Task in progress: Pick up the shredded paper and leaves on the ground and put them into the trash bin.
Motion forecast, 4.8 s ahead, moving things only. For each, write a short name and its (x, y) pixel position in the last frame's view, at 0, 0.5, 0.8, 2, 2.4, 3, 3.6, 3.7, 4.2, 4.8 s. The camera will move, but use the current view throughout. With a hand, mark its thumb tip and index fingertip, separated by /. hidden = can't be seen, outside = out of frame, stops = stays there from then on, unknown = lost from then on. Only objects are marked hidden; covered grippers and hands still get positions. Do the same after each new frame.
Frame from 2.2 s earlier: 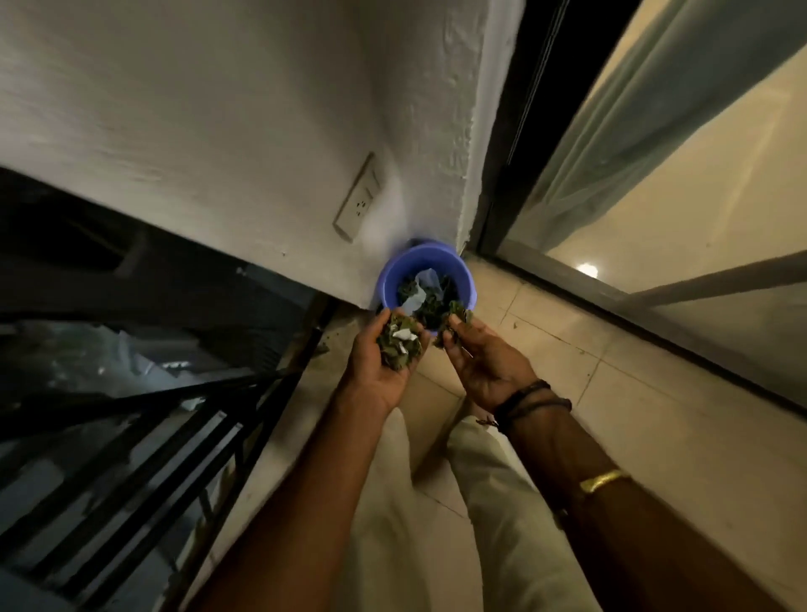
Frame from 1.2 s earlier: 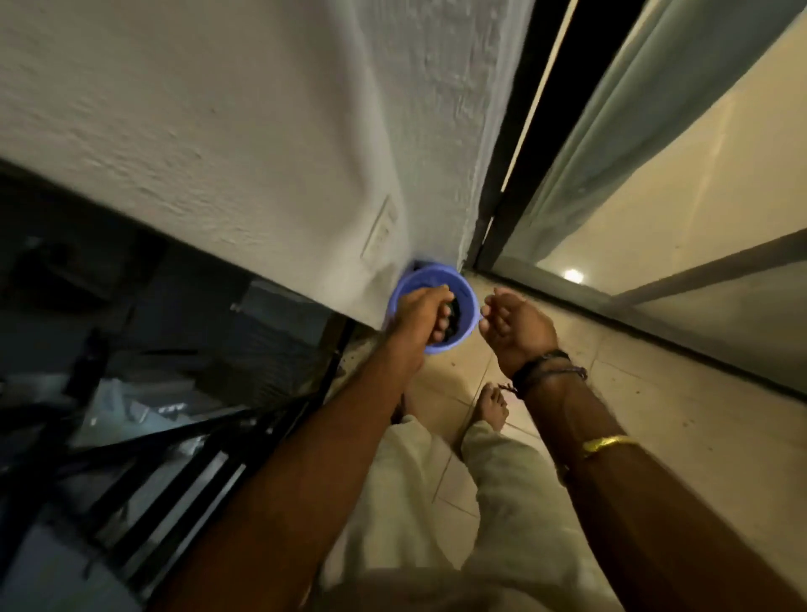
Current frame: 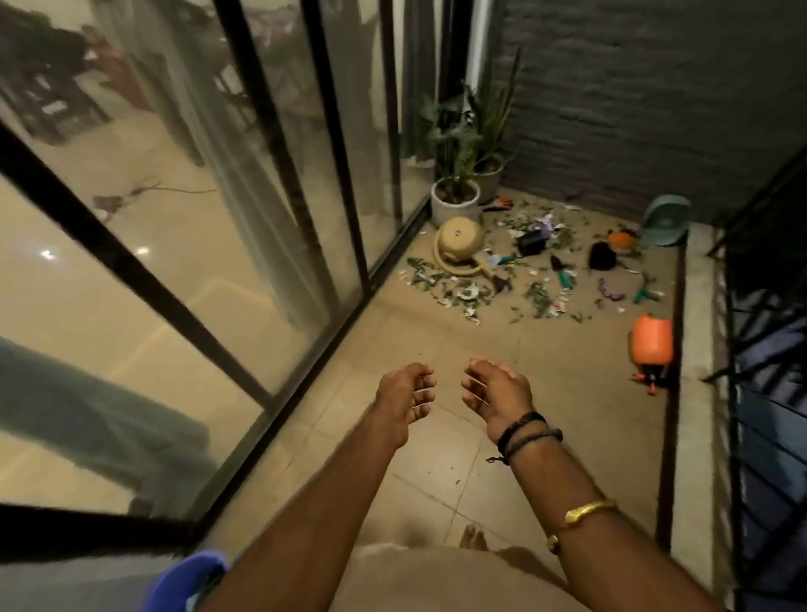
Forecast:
left hand: (429, 372)/(435, 374) (543, 267)/(548, 270) (578, 218)/(583, 224) (664, 204)/(670, 208) (645, 259)/(648, 263) (635, 285)/(637, 288) (631, 283)/(633, 284) stops
right hand: (471, 365)/(469, 360) (576, 273)/(577, 268) (606, 230)/(606, 227) (679, 210)/(675, 215) unknown

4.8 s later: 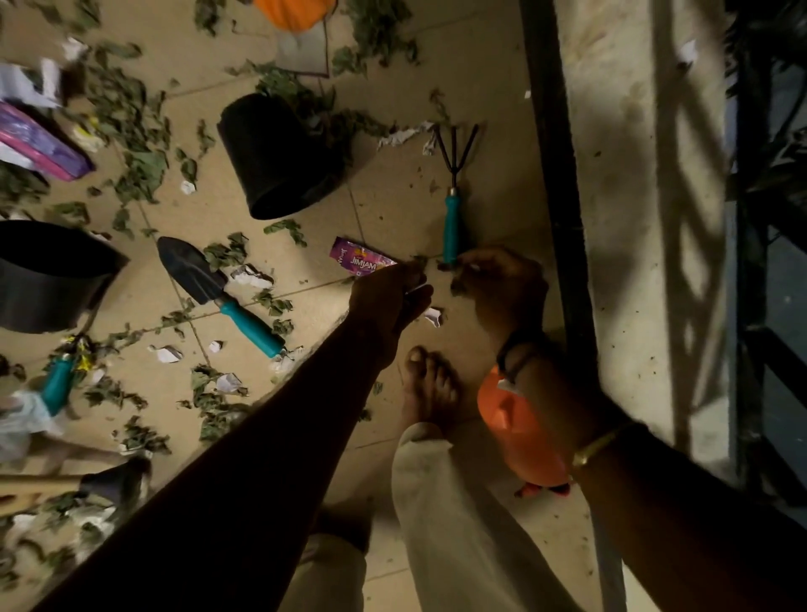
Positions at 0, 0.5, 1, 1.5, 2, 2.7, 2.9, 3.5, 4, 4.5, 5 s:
purple snack wrapper: (363, 257) (363, 257) (363, 257) (363, 257) (363, 257) (365, 261) (338, 279) (268, 361) (260, 392) (277, 430) (280, 464)
small bunch of leaves and paper bits: (454, 273) (387, 289) (373, 317) (348, 333) (333, 347) (313, 349) (313, 355) hidden hidden hidden hidden
left hand: (419, 273)/(422, 272) (384, 282)/(394, 277) (370, 312)/(380, 298) (342, 332)/(350, 318) (324, 339)/(333, 330) (311, 347)/(311, 333) (310, 351)/(311, 337) (275, 362)/(282, 347) (248, 392)/(258, 375) (260, 429)/(267, 415) (259, 468)/(267, 443)
right hand: (456, 271)/(458, 260) (446, 259)/(440, 256) (467, 271)/(463, 268) (387, 321)/(401, 297) (400, 319)/(404, 314) (363, 289)/(402, 243) (356, 294)/(359, 272) (288, 374)/(289, 357) (287, 364)/(279, 364) (365, 355)/(355, 358) (346, 427)/(337, 387)

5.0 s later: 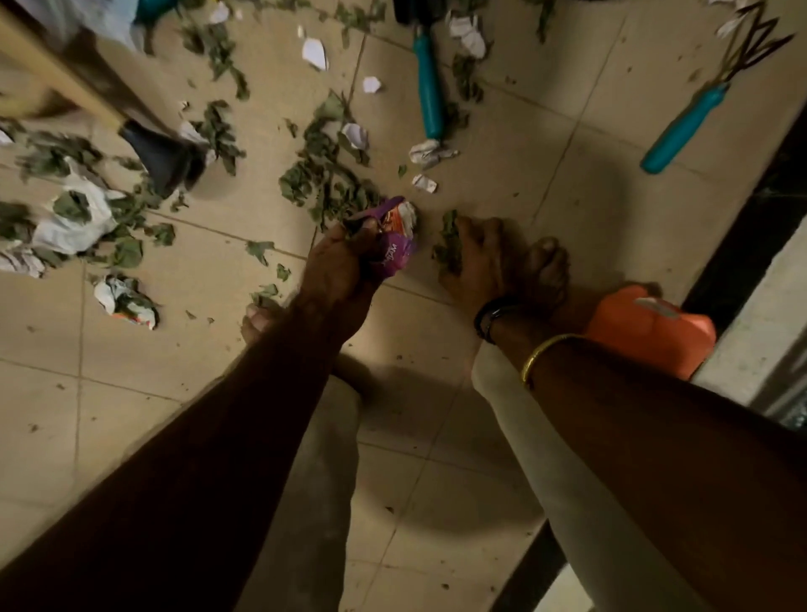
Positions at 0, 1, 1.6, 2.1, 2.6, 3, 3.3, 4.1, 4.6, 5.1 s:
purple snack wrapper: (392, 242) (324, 232) (252, 261) hidden hidden outside outside outside outside outside
orange and white wrapper with leaves: (400, 218) (366, 210) (332, 144) hidden hidden hidden hidden outside outside hidden
left hand: (377, 228)/(386, 215) (276, 218)/(284, 200) (42, 271)/(99, 236) unknown
right hand: (447, 262)/(462, 218) (365, 235)/(354, 215) (309, 199)/(334, 151) unknown

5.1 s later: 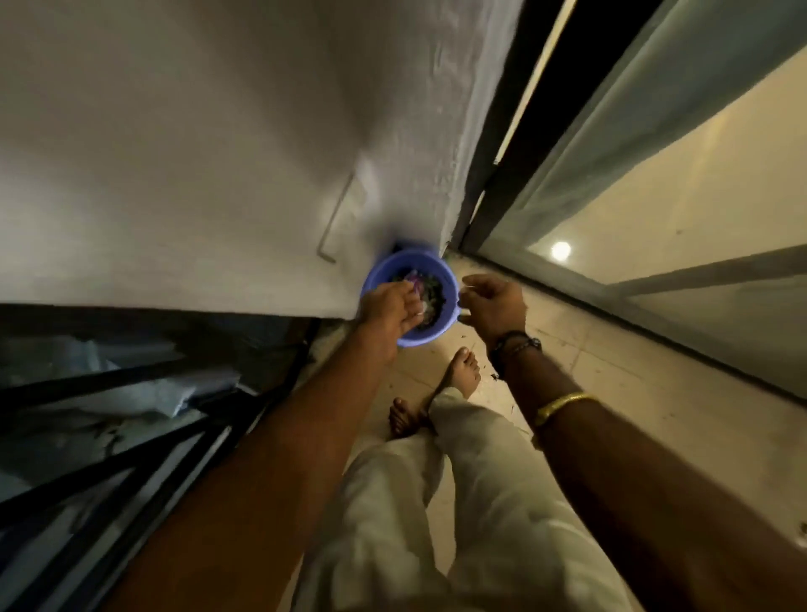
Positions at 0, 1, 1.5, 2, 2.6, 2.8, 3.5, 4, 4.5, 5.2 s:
left hand: (411, 288)/(422, 293) outside outside outside outside outside outside outside outside outside
right hand: (464, 295)/(462, 281) outside outside outside outside outside outside outside outside outside

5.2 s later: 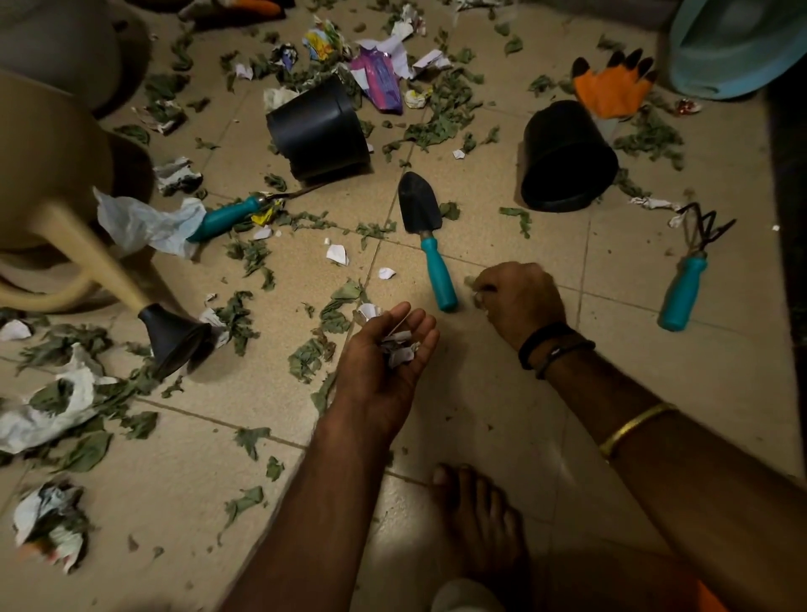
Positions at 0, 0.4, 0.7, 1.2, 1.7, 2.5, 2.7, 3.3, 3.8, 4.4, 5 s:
handful of white paper scraps and leaves: (400, 348) (438, 332) (422, 310) (408, 306) (382, 320) (366, 360) (338, 366) (281, 399) (283, 396) (315, 377) (267, 367)
left hand: (399, 317)/(418, 310) (424, 287)/(453, 287) (421, 283)/(431, 276) (405, 277)/(418, 269) (378, 290)/(391, 282) (352, 326)/(369, 310) (329, 342)/(336, 322) (269, 371)/(277, 349) (269, 375)/(277, 354) (300, 345)/(322, 334) (247, 337)/(255, 321)
right hand: (484, 281)/(479, 286) (429, 304)/(440, 286) (506, 231)/(491, 216) (520, 233)/(501, 235) (456, 224)/(451, 230) (370, 338)/(356, 331) (412, 294)/(383, 277) (367, 318)/(334, 275) (380, 319)/(374, 331) (314, 347)/(309, 334) (338, 242)/(350, 216)

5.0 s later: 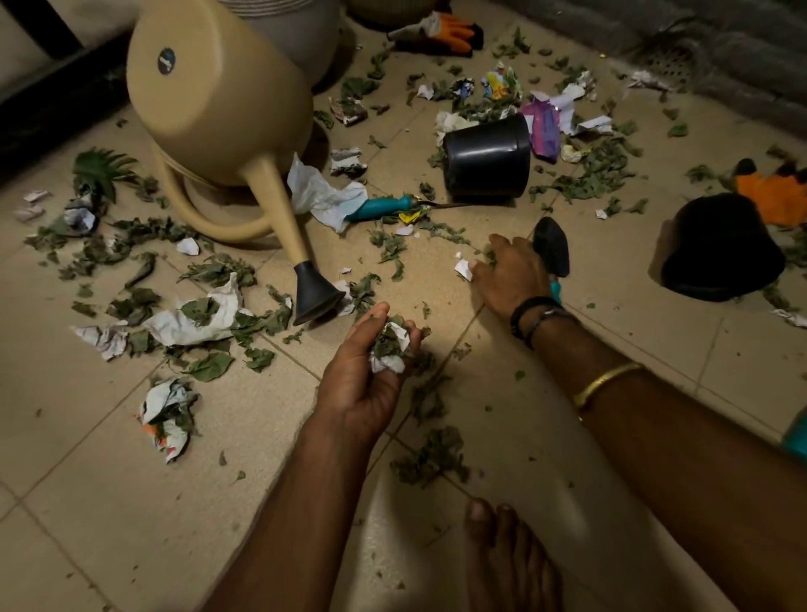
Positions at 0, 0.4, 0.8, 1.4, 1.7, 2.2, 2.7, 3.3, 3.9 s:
handful of white paper scraps and leaves: (390, 348) (377, 358) (384, 371) (324, 397) (305, 404) (303, 404) (262, 410) (220, 431) (231, 426)
pile of green leaves: (431, 458) (431, 458) (431, 458) (431, 458) (431, 458) (424, 453) (375, 428) (330, 436) (346, 430)
left hand: (391, 316)/(393, 305) (379, 323)/(379, 311) (386, 331)/(397, 320) (322, 369)/(329, 364) (303, 374)/(307, 370) (299, 371)/(304, 365) (256, 379)/(260, 370) (214, 402)/(212, 394) (226, 396)/(226, 390)
right hand: (477, 260)/(491, 240) (457, 308)/(449, 310) (390, 344)/(388, 335) (434, 401)/(397, 376) (483, 372)/(459, 345) (432, 474)/(455, 384) (374, 463)/(365, 404) (300, 509)/(317, 403) (341, 431)/(337, 429)

